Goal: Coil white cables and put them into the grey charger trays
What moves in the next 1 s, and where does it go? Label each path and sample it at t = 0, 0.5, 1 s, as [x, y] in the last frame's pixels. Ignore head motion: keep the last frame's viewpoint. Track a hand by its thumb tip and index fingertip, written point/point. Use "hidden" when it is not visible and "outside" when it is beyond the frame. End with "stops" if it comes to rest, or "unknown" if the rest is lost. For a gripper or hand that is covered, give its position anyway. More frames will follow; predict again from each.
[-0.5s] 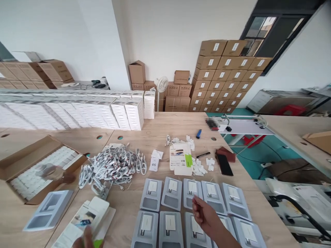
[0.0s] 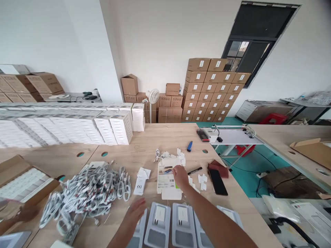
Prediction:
stack of flat white and green cartons: [169, 179] [173, 179] [180, 176]
left hand: [145, 202]/[144, 200] [173, 172]/[173, 176] [181, 165]/[176, 163]
right hand: [174, 171]/[174, 174] [183, 169]/[180, 168] [185, 163]/[181, 159]

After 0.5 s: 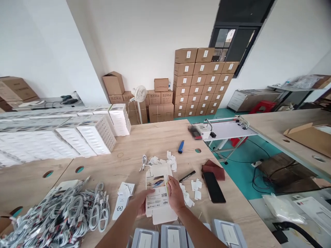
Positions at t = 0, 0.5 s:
left hand: [155, 190]/[158, 193] [162, 185]/[158, 179]
right hand: [168, 183]/[166, 181] [169, 177]/[165, 172]

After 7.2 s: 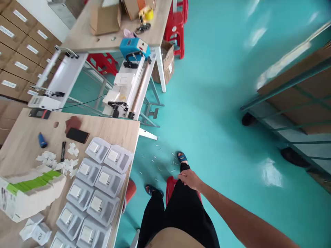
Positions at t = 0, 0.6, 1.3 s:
right hand: [177, 175]/[182, 180] [151, 191]/[153, 194] [160, 239]/[162, 232]

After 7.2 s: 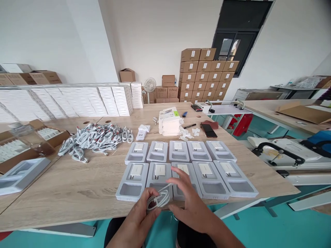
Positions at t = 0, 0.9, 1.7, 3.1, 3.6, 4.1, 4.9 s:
coiled white cable: [160, 198] [158, 194] [157, 194] [131, 190] stops
coiled white cable: hidden hidden hidden [71, 154] [78, 156] [126, 223] [169, 197]
left hand: [161, 203]/[158, 196] [159, 199]/[160, 190] [154, 196]/[149, 192] [94, 165]/[93, 157] [87, 161]/[78, 167] [107, 207]/[112, 217] [158, 197]/[159, 218]
right hand: [174, 203]/[167, 181] [168, 193]/[169, 199] [163, 191]/[162, 197] unknown

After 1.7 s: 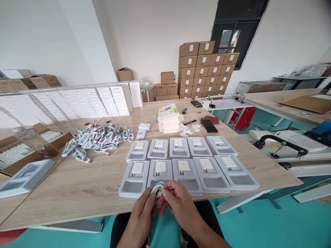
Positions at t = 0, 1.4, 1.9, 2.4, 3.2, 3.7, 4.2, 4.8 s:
coiled white cable: [158, 191] [133, 187] stops
coiled white cable: hidden [73, 155] [81, 157] [125, 218] [167, 193] [169, 191] [167, 194] [169, 200]
left hand: [154, 193]/[150, 189] [95, 164]/[94, 157] [89, 161]/[81, 167] [108, 204]/[113, 213] [157, 193]/[160, 213] [158, 197]/[157, 194] unknown

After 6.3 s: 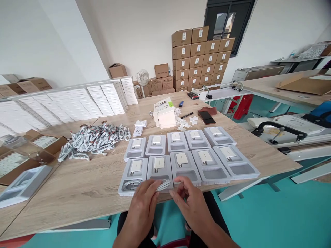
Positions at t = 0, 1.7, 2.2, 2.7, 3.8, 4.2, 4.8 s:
coiled white cable: hidden [74, 191] [173, 187] [164, 199] [162, 196] [164, 195] [163, 192]
left hand: [158, 190]/[165, 180] [70, 185]/[84, 184] [164, 200]/[159, 197] [155, 192]/[166, 211] [164, 197]/[162, 188] [158, 192]/[161, 195] [161, 189]/[162, 194]

